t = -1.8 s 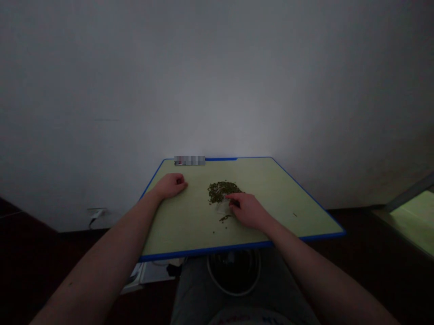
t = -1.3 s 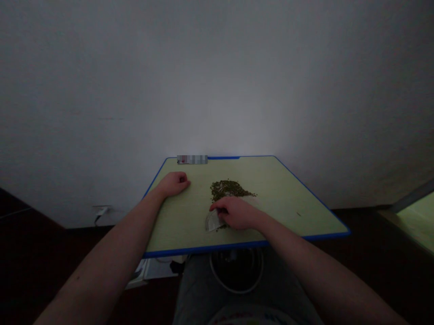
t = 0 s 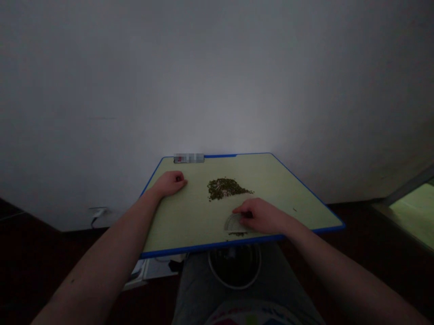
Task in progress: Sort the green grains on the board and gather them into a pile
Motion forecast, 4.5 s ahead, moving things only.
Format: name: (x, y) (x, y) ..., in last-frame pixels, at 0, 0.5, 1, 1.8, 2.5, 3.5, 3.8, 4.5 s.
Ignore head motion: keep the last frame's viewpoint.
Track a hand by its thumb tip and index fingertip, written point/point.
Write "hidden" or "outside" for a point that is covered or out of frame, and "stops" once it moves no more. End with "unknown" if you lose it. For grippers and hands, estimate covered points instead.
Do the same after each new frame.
clear plastic protractor: (235, 224) (237, 230) (234, 227) (236, 233) (229, 217) (238, 202) (244, 202) (239, 200)
small batch of green grains: (237, 233) (234, 240) (232, 240) hidden hidden hidden hidden hidden
right hand: (243, 221)/(233, 215) (248, 229)/(240, 230) (246, 226)/(237, 223) (246, 233)/(235, 226) (236, 226)/(230, 225) (241, 208)/(237, 207) (247, 210)/(243, 210) (242, 207)/(238, 207)

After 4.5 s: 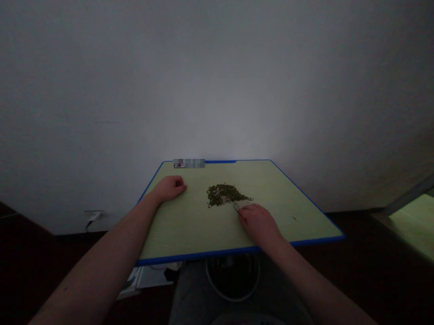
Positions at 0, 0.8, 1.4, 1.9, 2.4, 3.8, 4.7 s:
clear plastic protractor: (238, 208) (236, 212) (232, 208) (227, 215) (226, 212) (230, 211) (227, 212)
right hand: (241, 214)/(237, 215) (241, 219)/(236, 218) (238, 214)/(233, 213) (233, 223)/(227, 221) (230, 219)/(226, 219) (235, 219)/(231, 218) (231, 220)/(227, 220)

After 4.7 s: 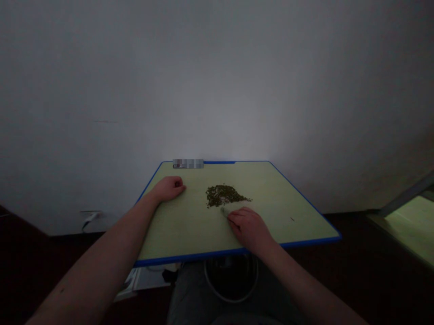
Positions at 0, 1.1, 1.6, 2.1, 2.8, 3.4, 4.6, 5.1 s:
right hand: (231, 221)/(226, 220) (233, 219)/(227, 219) (231, 220)/(226, 219) (226, 219)/(222, 220) (238, 222)/(234, 223) (239, 218)/(234, 217) (232, 212)/(227, 211) (230, 212)/(226, 214)

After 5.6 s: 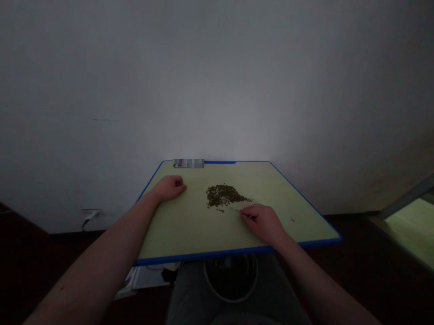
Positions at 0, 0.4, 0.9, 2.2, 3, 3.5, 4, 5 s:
right hand: (244, 215)/(237, 215) (241, 214)/(236, 214) (240, 215)/(234, 215) (240, 207)/(234, 207) (238, 217)/(232, 217) (240, 210)/(234, 210) (240, 209)/(234, 207) (237, 217)/(232, 218)

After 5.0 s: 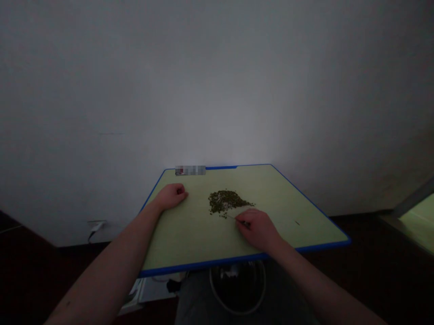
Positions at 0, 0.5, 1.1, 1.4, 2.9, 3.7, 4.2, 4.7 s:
right hand: (240, 223)/(235, 224) (242, 219)/(237, 222) (235, 225)/(230, 226) (241, 220)/(237, 223) (238, 221)/(234, 222) (237, 215)/(231, 214) (237, 218)/(232, 219) (234, 216)/(229, 216)

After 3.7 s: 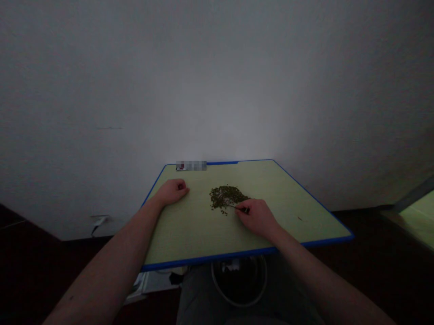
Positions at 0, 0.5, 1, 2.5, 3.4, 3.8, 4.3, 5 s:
clear plastic protractor: (233, 207) (231, 210) (230, 208) (221, 232) (239, 241) (242, 243) (229, 224) (234, 205)
small batch of green grains: (224, 212) (224, 212) (224, 212) (229, 236) hidden hidden hidden hidden
right hand: (238, 210)/(233, 210) (238, 214)/(233, 215) (236, 211)/(231, 212) (223, 225)/(212, 225) (246, 237)/(241, 240) (250, 239)/(240, 230) (239, 224)/(231, 217) (239, 208)/(235, 202)

